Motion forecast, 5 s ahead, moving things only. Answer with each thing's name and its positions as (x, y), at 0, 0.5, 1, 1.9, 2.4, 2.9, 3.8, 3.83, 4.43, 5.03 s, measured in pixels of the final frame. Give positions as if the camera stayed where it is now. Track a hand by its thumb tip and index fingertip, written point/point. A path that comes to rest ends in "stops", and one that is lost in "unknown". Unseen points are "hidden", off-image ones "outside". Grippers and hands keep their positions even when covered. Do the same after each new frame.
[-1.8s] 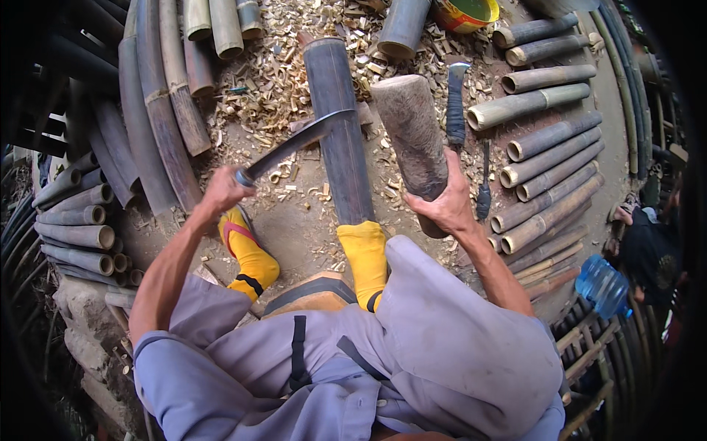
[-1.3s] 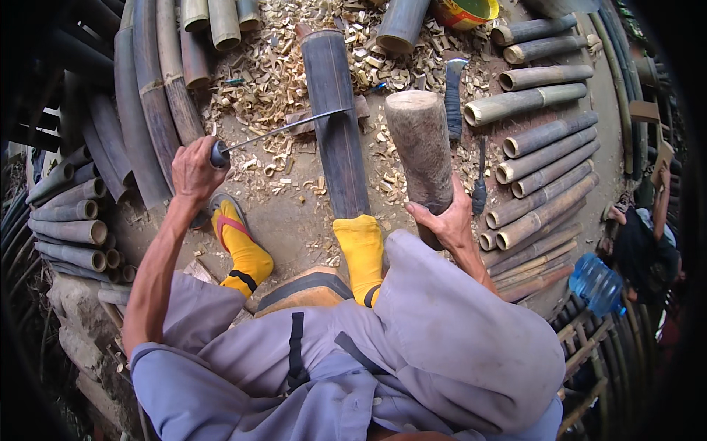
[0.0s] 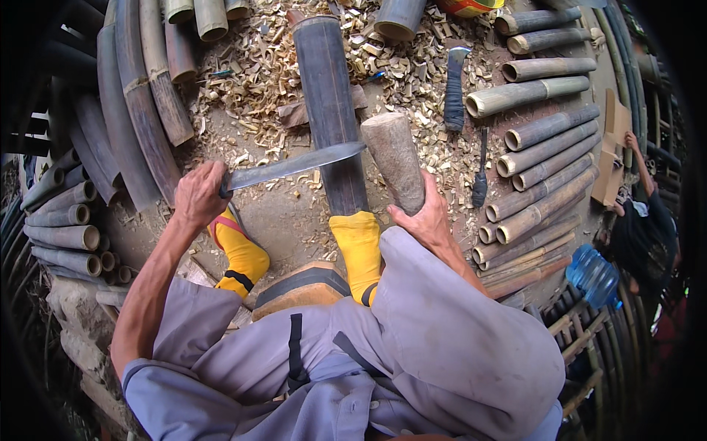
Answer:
long machete: (282, 169) (280, 167) (280, 163) (278, 155) (278, 151) (278, 149) (278, 154) (279, 158) (271, 113) (271, 108)
wooden club mallet: (399, 169) (391, 166) (378, 230) (359, 170) (338, 295) (350, 164) (406, 128) (411, 131) (419, 175) (418, 123)
left hand: (222, 187)/(218, 176) (223, 183)/(221, 170) (220, 173)/(216, 166) (217, 163)/(219, 156) (218, 158)/(220, 151) (221, 154)/(222, 148) (228, 160)/(226, 148) (231, 171)/(228, 159) (210, 142)/(209, 125) (210, 135)/(203, 125)
right hand: (391, 208)/(417, 168) (388, 204)/(414, 162) (409, 220)/(397, 190) (390, 210)/(367, 170) (368, 245)/(344, 244) (390, 176)/(373, 133) (404, 166)/(426, 120) (408, 170)/(430, 128) (418, 206)/(440, 155) (416, 175)/(446, 101)

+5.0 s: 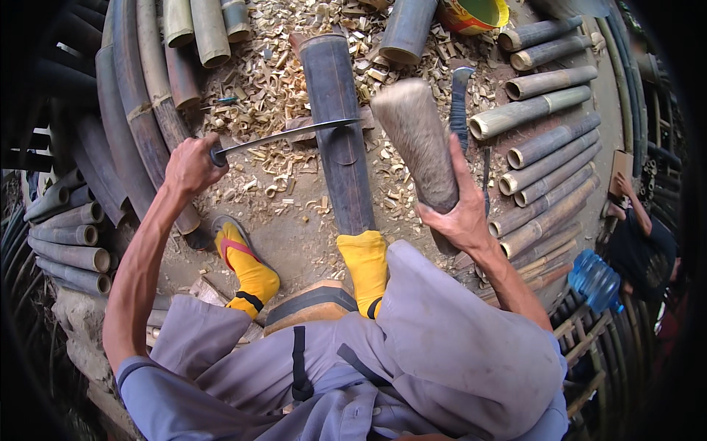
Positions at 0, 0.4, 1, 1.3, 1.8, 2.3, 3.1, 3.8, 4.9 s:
long machete: (278, 136) (278, 134) (273, 143) (277, 139) (270, 144) (272, 146) (296, 160) (291, 175) (288, 168)
wooden club mallet: (424, 157) (380, 79) (440, 44) (365, 121) (359, 119) (366, 133) (421, 196) (378, 208) (360, 209)
left hand: (219, 163)/(212, 153) (219, 162)/(214, 151) (224, 162)/(222, 150) (224, 162)/(222, 150) (224, 164)/(223, 148) (224, 176)/(223, 165) (236, 178)/(228, 167) (232, 183)/(233, 172) (235, 178)/(234, 169)
right hand: (422, 207)/(452, 135) (375, 122)/(398, 17) (395, 35)/outside (383, 150)/(360, 75) (382, 149)/(362, 67) (384, 189)/(388, 113) (416, 223)/(435, 198) (400, 227)/(399, 185) (391, 231)/(386, 188)

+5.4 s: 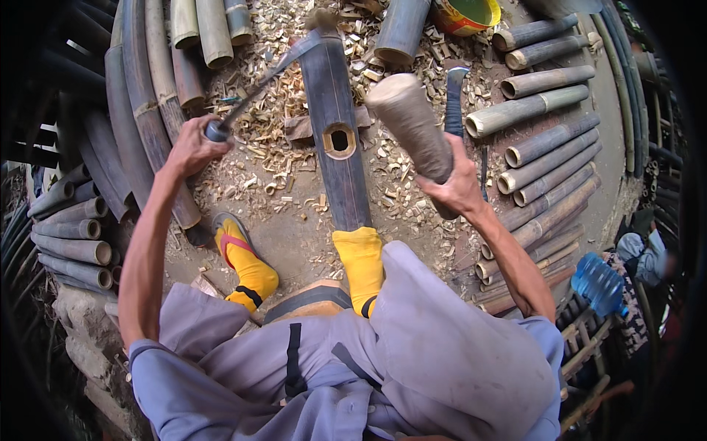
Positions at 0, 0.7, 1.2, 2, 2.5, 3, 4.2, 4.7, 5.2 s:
long machete: (260, 85) (281, 140) (279, 144) (296, 157) (288, 162) (290, 161) (293, 158) (348, 77) (540, 149)
wooden club mallet: (418, 138) (363, 121) (349, 126) (435, 149) (365, 181) (359, 194) (415, 174) (401, 198) (398, 211)
left hand: (226, 154)/(225, 142) (240, 166)/(236, 148) (239, 167)/(234, 155) (239, 173)/(236, 159) (233, 171)/(235, 160) (232, 172)/(235, 161) (235, 168)/(239, 152) (369, 174)/(354, 164) (268, 153)/(242, 132)
right hand: (417, 179)/(436, 133) (387, 161)/(378, 94) (372, 159)/(350, 97) (430, 182)/(456, 125) (390, 209)/(368, 180) (381, 218)/(366, 177) (414, 213)/(440, 165) (392, 232)/(414, 186) (519, 187)/(534, 184)

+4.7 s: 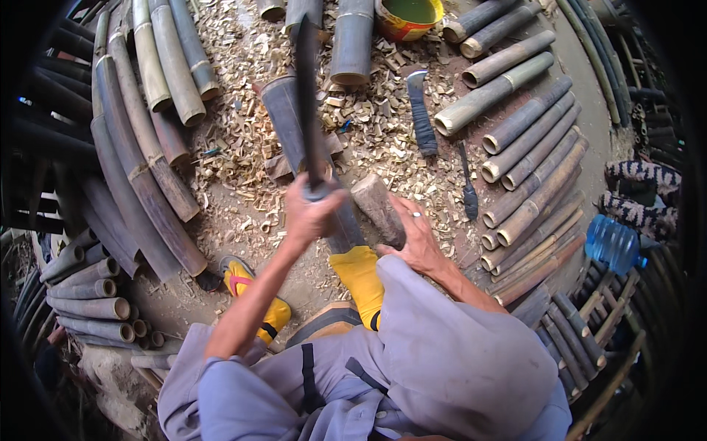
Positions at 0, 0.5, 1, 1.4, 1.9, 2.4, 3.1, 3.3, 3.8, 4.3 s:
long machete: (307, 110) (519, 127) (517, 131) (515, 138) stops
carving knife with black wrapped handle: (422, 115) (422, 115) (422, 115) (422, 115) (421, 112) (428, 142) (368, 228) (372, 238) (385, 230) (386, 219)
long gray-brown bamboo pole: (137, 172) (137, 172) (139, 168) (117, 130) stops
left hand: (347, 196)/(333, 188) (254, 194)/(227, 179) (204, 252)/(185, 266) (180, 207)/(162, 214) (266, 197)/(256, 188) (278, 197)/(271, 188) (287, 198)/(283, 189) (288, 200)/(283, 191) (289, 205)/(286, 196) (320, 181)/(306, 153)
right hand: (385, 245)/(395, 196) (506, 171)/(521, 164) (517, 173)/(532, 161) (465, 151)/(466, 132) (419, 134)/(422, 107) (425, 153)/(435, 125) (356, 233)/(363, 211) (357, 241)/(366, 219) (365, 239)/(384, 206) (365, 236)/(382, 206)

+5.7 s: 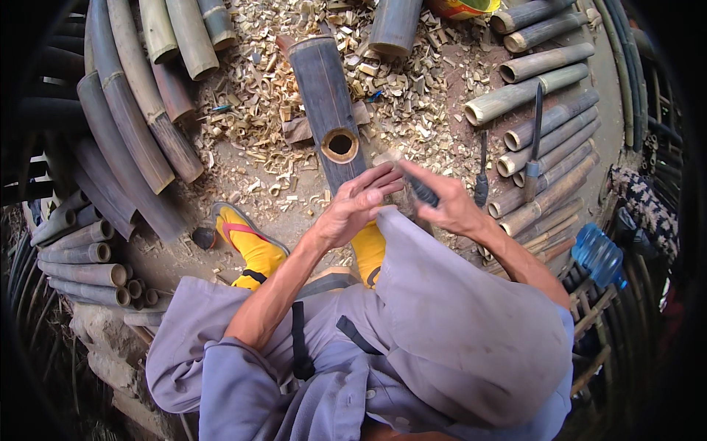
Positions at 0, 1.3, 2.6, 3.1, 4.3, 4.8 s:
carving knife with black wrapped handle: (418, 185) (378, 148) (388, 93) (406, 126) (272, 178) (279, 191)
left hand: (375, 182)/(389, 166) (366, 137)/(383, 134) (346, 131)/(361, 114) (354, 132)/(373, 127) (264, 191)/(262, 175) (264, 207)/(267, 187)
right hand: (424, 194)/(411, 151) (398, 153)/(384, 136) (372, 127)/(361, 120) (379, 144)/(375, 129) (288, 181)/(274, 167) (293, 199)/(279, 181)

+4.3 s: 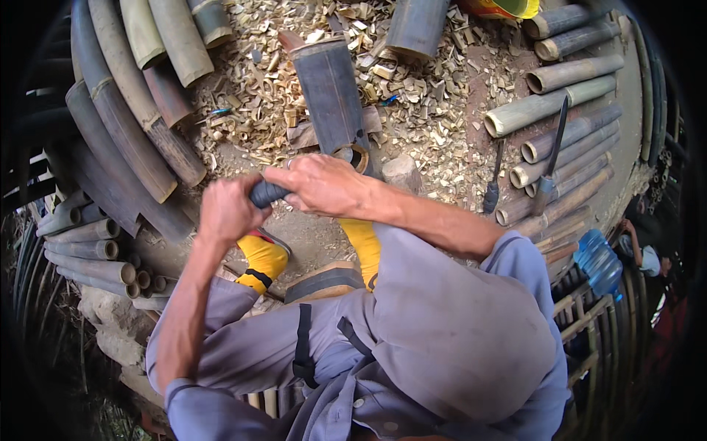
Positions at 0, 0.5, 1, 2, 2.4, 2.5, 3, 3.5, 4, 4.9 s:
carving knife with black wrapped handle: (276, 190) (284, 200) (278, 188) (344, 229) (279, 186) (284, 165) (286, 210) (290, 212) (298, 217) (392, 152)
left hand: (268, 201)/(266, 184) (269, 215)/(271, 194) (248, 191)/(252, 178) (348, 244)/(334, 240) (254, 200)/(256, 184) (249, 171)/(254, 159) (282, 228)/(274, 208) (284, 230)/(283, 211) (299, 234)/(291, 217) (392, 261)/(372, 200)
right hand: (294, 194)/(278, 180) (299, 211)/(284, 192) (284, 206)/(272, 175) (337, 233)/(339, 231) (293, 188)/(277, 173) (297, 176)/(287, 156) (303, 205)/(287, 200) (307, 214)/(298, 204) (311, 214)/(306, 209) (388, 205)/(398, 150)

